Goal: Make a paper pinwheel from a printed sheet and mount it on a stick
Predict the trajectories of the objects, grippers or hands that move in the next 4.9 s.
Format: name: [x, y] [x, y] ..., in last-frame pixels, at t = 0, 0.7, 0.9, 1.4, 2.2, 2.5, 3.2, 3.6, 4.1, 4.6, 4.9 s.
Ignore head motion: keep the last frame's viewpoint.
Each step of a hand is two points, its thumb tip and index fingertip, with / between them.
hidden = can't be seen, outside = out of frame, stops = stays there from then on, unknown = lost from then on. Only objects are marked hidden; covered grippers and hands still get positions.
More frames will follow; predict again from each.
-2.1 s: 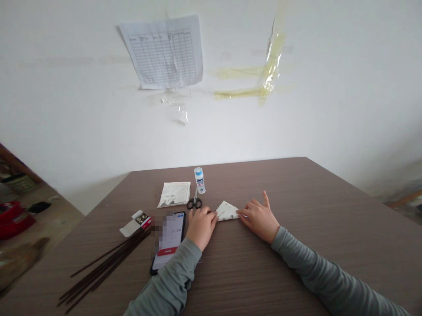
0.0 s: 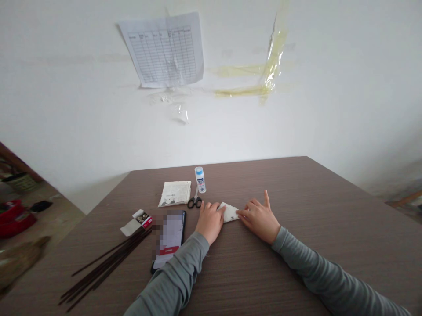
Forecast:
left hand: [219, 214]/[227, 209] [220, 214]/[228, 209] [220, 214]/[230, 211] [225, 217]/[230, 211] [230, 220]/[230, 210] stops
right hand: [240, 214]/[235, 216] [240, 214]/[236, 218] [240, 215]/[236, 218] [245, 212]/[244, 218] [238, 217]/[241, 210] [245, 217]/[247, 207] [257, 218]/[247, 207] [237, 219]/[238, 210] [247, 218]/[240, 204] [255, 219]/[239, 210] [240, 216]/[237, 214]

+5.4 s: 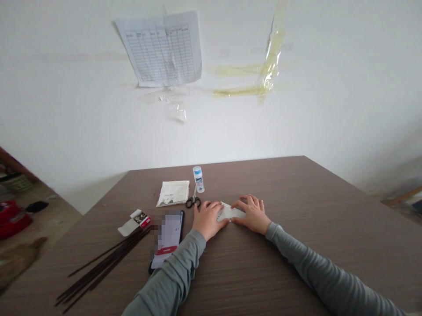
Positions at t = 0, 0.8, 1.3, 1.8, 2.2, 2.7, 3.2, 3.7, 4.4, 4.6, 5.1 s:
left hand: [227, 220]/[228, 208] [211, 224]/[216, 213] [205, 226]/[213, 212] [202, 226]/[210, 210] [201, 227]/[205, 203] [219, 220]/[226, 211] [223, 220]/[225, 212] [216, 223]/[221, 213] [199, 226]/[210, 213] [199, 226]/[213, 212] [221, 223]/[227, 220]
right hand: [232, 219]/[230, 209] [232, 220]/[228, 209] [232, 220]/[228, 209] [232, 220]/[228, 210] [232, 220]/[228, 209] [232, 219]/[228, 209] [228, 221]/[227, 208] [233, 220]/[229, 209] [249, 218]/[238, 213] [249, 216]/[239, 214] [234, 218]/[236, 213]

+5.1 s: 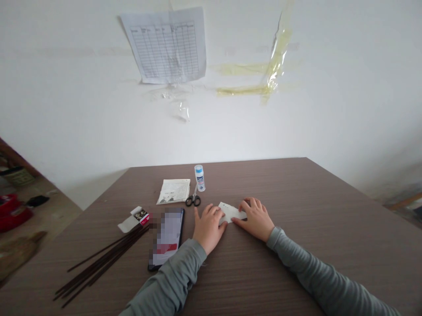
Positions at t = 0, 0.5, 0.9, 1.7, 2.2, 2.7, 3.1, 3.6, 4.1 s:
left hand: [222, 223]/[228, 219] [223, 223]/[227, 214] [215, 223]/[218, 213] [198, 228]/[207, 216] [207, 224]/[212, 211] [211, 224]/[217, 215] [210, 223]/[217, 214] [211, 222]/[217, 215] [212, 216]/[216, 218]
right hand: [235, 218]/[237, 212] [234, 220]/[237, 211] [244, 217]/[238, 208] [252, 216]/[242, 214] [244, 213]/[241, 211] [244, 213]/[238, 209] [245, 214]/[240, 209] [245, 214]/[245, 212] [243, 214]/[245, 216]

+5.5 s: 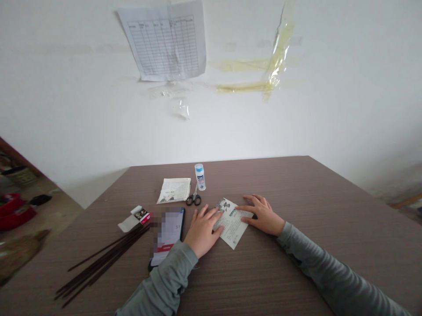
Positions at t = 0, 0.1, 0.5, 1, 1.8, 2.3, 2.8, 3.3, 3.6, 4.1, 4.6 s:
small black-handled scissors: [194, 197] [194, 197] [194, 197] [194, 197] [197, 199] [212, 204] [219, 210] [224, 210] [238, 206] [245, 206] [248, 201]
left hand: [219, 227]/[225, 215] [218, 226]/[224, 214] [211, 219]/[214, 210] [193, 209]/[196, 205] [194, 208]/[201, 208] [208, 213]/[214, 215] [216, 223]/[219, 212] [215, 224]/[217, 214] [216, 224]/[215, 214] [215, 227]/[221, 218] [213, 223]/[212, 214]
right hand: [239, 219]/[234, 210] [243, 213]/[235, 208] [245, 207]/[236, 205] [242, 211]/[237, 202] [240, 222]/[232, 213] [243, 214]/[234, 211] [238, 216]/[229, 208] [238, 215]/[230, 210] [246, 205]/[244, 208] [251, 208]/[243, 205] [253, 204]/[245, 197]

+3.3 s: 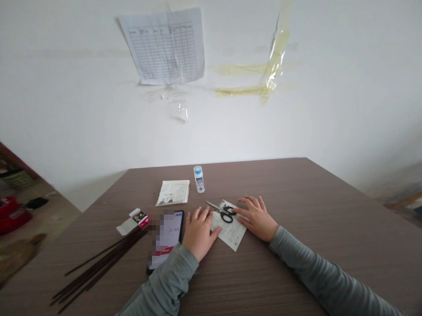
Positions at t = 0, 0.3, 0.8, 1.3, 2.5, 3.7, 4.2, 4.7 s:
printed paper square: [231, 226] [231, 226] [231, 225] [230, 223] [231, 222] [231, 205] [223, 192] [214, 186]
small black-handled scissors: [222, 212] [237, 208] [243, 207] [247, 203] [243, 206] [255, 192] [261, 193] [247, 219]
left hand: [214, 226]/[215, 216] [214, 226]/[213, 216] [214, 229]/[220, 220] [212, 225]/[211, 216] [206, 218]/[211, 218] [233, 223]/[225, 221] [225, 207]/[217, 209] [222, 203]/[215, 204]
right hand: [236, 217]/[228, 212] [244, 207]/[243, 210] [250, 210]/[242, 207] [252, 205]/[243, 199] [248, 213]/[238, 205] [249, 197]/[251, 190] [252, 193]/[255, 191] [239, 219]/[237, 216]

